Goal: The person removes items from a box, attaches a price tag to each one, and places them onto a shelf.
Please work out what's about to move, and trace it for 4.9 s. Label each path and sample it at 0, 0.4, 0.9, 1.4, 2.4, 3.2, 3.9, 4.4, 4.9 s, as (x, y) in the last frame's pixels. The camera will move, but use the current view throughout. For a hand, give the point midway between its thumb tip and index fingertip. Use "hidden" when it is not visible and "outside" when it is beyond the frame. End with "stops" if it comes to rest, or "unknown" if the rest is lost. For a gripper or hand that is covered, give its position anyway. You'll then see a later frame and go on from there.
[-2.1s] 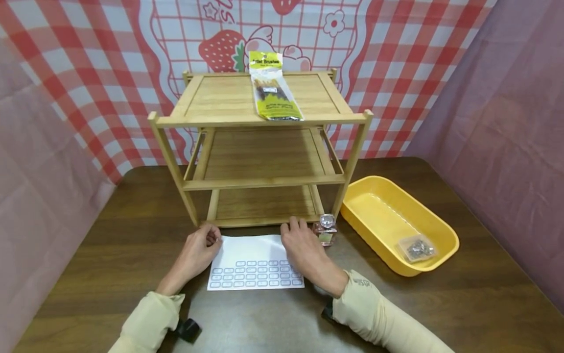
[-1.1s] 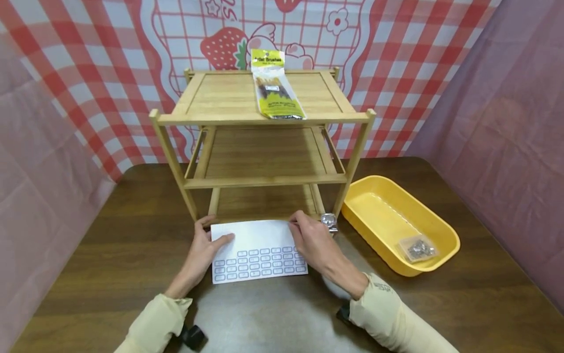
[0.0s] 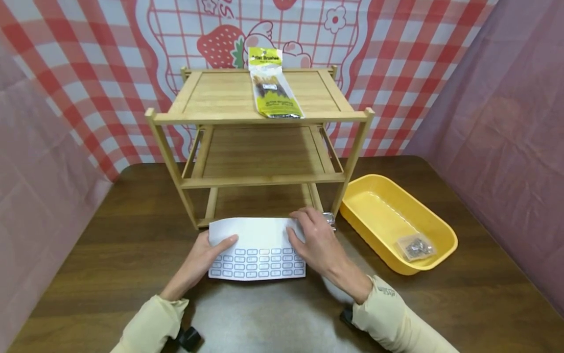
right hand: (294, 223) (281, 230) (255, 249) (252, 248) (254, 251) stops

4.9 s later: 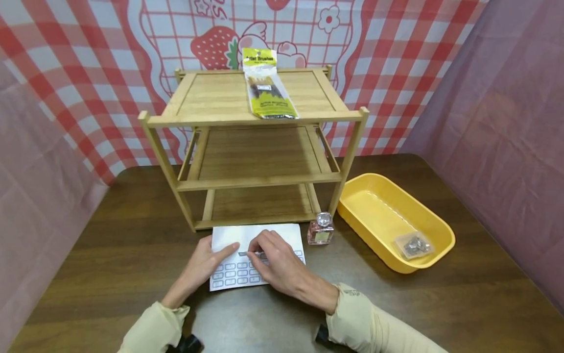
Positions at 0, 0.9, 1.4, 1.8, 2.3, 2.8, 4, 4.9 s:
small blue-bordered price sticker: (243, 254) (252, 246) (254, 244) (257, 244) (261, 242) (260, 242) (283, 239) (299, 238)
left hand: (243, 241) (237, 245) (232, 243) (245, 236) (262, 238) (262, 239) (284, 237) (300, 236)
right hand: (254, 253) (263, 246) (266, 244) (270, 242) (273, 241) (273, 242) (295, 240) (311, 238)

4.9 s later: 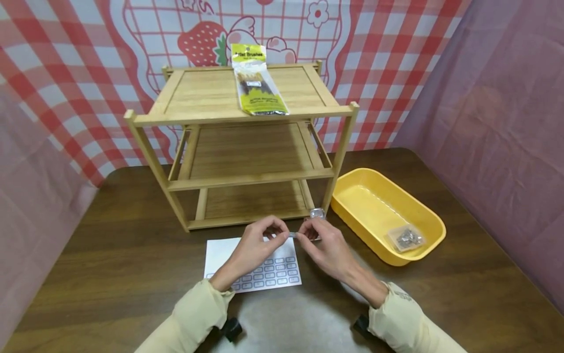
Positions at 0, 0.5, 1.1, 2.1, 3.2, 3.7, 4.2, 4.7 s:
small blue-bordered price sticker: (293, 234) (298, 234) (308, 232) (314, 230) stops
left hand: (294, 233) (300, 231) (309, 230) (314, 228) stops
right hand: (304, 234) (310, 233) (320, 231) (326, 229) stops

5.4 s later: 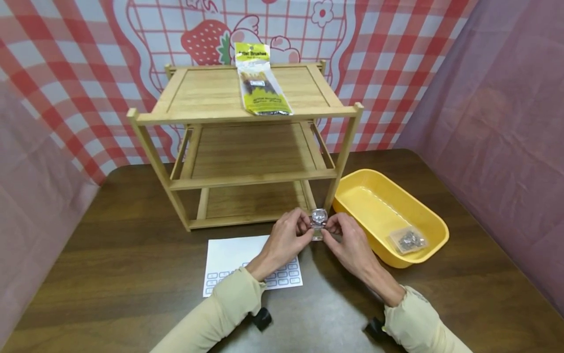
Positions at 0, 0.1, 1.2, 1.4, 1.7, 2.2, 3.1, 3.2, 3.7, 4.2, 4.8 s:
pink glass perfume bottle: (317, 226) (317, 225) (317, 227) (317, 226) (318, 226) (317, 227) (314, 226) (314, 226) (311, 225) (310, 221) (307, 214)
small blue-bordered price sticker: (317, 227) (317, 226) (317, 227) (318, 227) (318, 227) (317, 228) (314, 225) (314, 225) (311, 223) (310, 219) (307, 213)
left hand: (315, 227) (315, 227) (315, 222) (316, 223) (316, 223) (316, 223) (303, 226) (301, 225) (277, 223) (246, 218) (208, 201)
right hand: (331, 229) (331, 229) (329, 227) (327, 227) (326, 227) (325, 228) (325, 227) (324, 227) (322, 226) (321, 222) (319, 215)

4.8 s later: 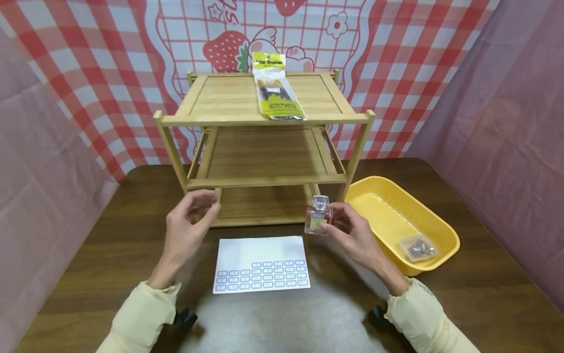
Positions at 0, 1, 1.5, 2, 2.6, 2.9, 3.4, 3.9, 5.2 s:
pink glass perfume bottle: (317, 217) (313, 208) (310, 206) (309, 199) (301, 187) (299, 181) (292, 174) (289, 167) (271, 157)
small blue-bordered price sticker: (317, 216) (313, 207) (310, 204) (309, 197) (301, 186) (299, 179) (292, 172) (288, 165) (270, 154)
left hand: (222, 200) (188, 181) (185, 174) (191, 171) (193, 174) stops
right hand: (329, 219) (325, 211) (322, 207) (321, 201) (314, 189) (311, 183) (305, 176) (300, 168) (282, 157)

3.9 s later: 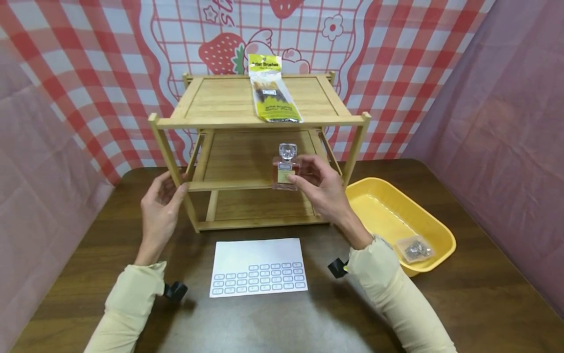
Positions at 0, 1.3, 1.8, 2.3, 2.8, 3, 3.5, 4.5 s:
pink glass perfume bottle: (285, 169) (268, 159) stops
small blue-bordered price sticker: (285, 167) (266, 156) stops
right hand: (297, 170) (278, 159) (277, 158) (276, 156) (276, 155) (276, 155) (277, 155) (300, 170)

